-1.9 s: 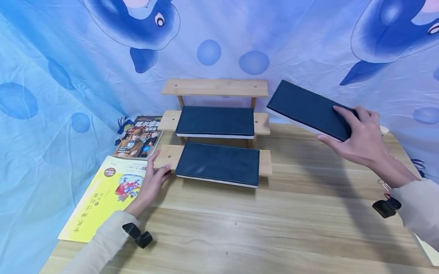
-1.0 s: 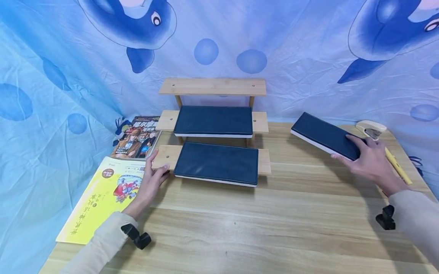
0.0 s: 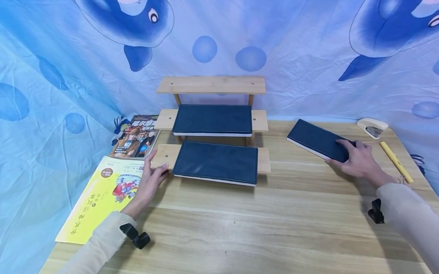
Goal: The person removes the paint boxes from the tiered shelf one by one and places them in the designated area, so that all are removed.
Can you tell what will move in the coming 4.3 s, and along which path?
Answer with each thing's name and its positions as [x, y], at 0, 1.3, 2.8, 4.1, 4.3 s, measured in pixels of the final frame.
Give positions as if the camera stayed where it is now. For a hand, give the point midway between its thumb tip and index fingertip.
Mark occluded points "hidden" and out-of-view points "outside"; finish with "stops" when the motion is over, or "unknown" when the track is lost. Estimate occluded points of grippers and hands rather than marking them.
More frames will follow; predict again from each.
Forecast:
right hand: [332, 150] [246, 121] [212, 124] [220, 127] [227, 127]

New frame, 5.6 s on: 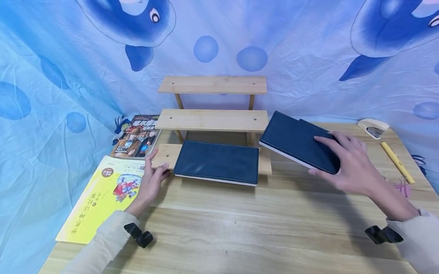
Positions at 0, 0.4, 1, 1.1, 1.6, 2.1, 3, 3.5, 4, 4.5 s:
dark blue paint box: [305, 144] [317, 155] [317, 166] [317, 166] [317, 170] [317, 171] [321, 174] stops
right hand: [311, 155] [323, 167] [323, 176] [322, 177] [320, 182] [322, 184] [260, 177] [222, 166] [214, 168] [213, 167]

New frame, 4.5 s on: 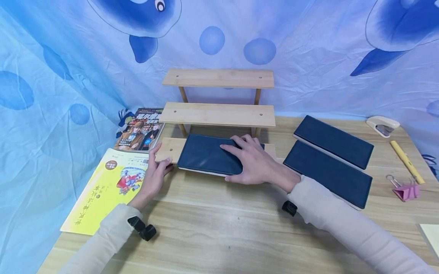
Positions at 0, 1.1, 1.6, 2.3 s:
dark blue paint box: [220, 157] [232, 155] [256, 172] [293, 203]
right hand: [218, 163] [236, 165] [260, 184] [296, 217]

